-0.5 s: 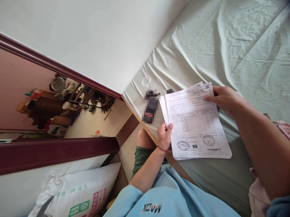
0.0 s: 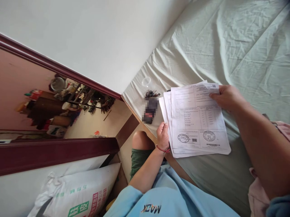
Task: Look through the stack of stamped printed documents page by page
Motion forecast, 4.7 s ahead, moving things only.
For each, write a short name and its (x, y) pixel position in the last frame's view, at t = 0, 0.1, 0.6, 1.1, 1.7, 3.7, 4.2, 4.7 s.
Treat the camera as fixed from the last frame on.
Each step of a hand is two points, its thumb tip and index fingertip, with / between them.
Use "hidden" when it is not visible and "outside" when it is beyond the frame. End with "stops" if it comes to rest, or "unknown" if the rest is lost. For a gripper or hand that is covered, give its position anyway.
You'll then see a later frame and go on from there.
left hand: (168, 122)/(169, 128) (168, 122)/(168, 128) (167, 122)/(167, 126) (166, 121)/(168, 126) (165, 121)/(168, 127) (165, 122)/(163, 122) (166, 122)/(166, 126) (164, 122)/(163, 123)

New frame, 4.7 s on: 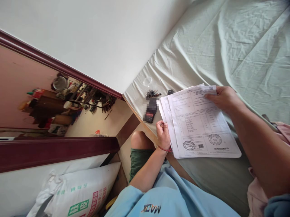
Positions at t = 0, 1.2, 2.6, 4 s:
stack of stamped printed documents: (198, 123) (199, 124) (200, 121) (204, 121)
left hand: (165, 122)/(163, 123) (169, 122)/(166, 129) (162, 122)/(164, 124) (161, 123)/(162, 126)
right hand: (205, 96)/(204, 96) (204, 96)/(203, 94) (214, 94)/(212, 93) (216, 93)/(215, 94)

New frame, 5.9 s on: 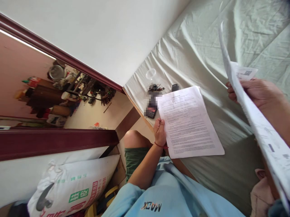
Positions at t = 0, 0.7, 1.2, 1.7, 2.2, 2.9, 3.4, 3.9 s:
stack of stamped printed documents: (189, 124) (190, 124) (189, 124) (198, 118) (194, 120) (191, 121) stops
right hand: (227, 86)/(229, 85) (227, 86)/(226, 81) (226, 86)/(227, 79) unknown

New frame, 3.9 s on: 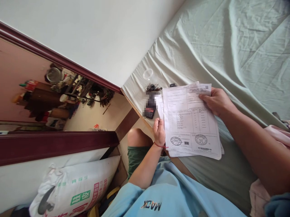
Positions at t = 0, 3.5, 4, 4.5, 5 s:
stack of stamped printed documents: (189, 121) (189, 123) (193, 122) (195, 121) (205, 113)

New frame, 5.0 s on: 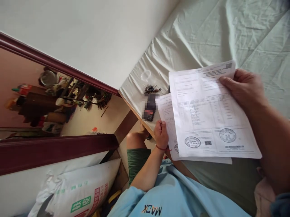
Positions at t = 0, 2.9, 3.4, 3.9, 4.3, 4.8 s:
stack of stamped printed documents: (206, 115) (192, 125) (193, 124) (201, 123) (198, 135) (192, 124)
left hand: (164, 121)/(165, 123) (170, 126)/(177, 121) (170, 126)/(177, 122) (170, 124)/(166, 114) (171, 123)/(171, 120) (164, 121)/(167, 119)

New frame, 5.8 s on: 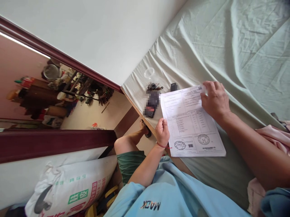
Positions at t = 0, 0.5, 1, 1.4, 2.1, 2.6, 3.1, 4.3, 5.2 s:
stack of stamped printed documents: (192, 123) (205, 133) (205, 134) (205, 134) (205, 136) (206, 138) (207, 139) (209, 138) (210, 144)
left hand: (165, 119)/(167, 122) (175, 128)/(177, 125) (175, 130)/(176, 126) (176, 131)/(177, 127) (177, 131)/(176, 127) (177, 131)/(178, 127) (178, 131)/(178, 127) (179, 134)/(180, 130) (180, 115)/(182, 120)
right hand: (203, 93)/(201, 86) (190, 99)/(180, 92) (190, 99)/(183, 100) (189, 102)/(180, 102) (188, 101)/(183, 103) (189, 99)/(187, 103) (189, 100)/(185, 103) (188, 100)/(180, 102) (185, 103)/(182, 107)

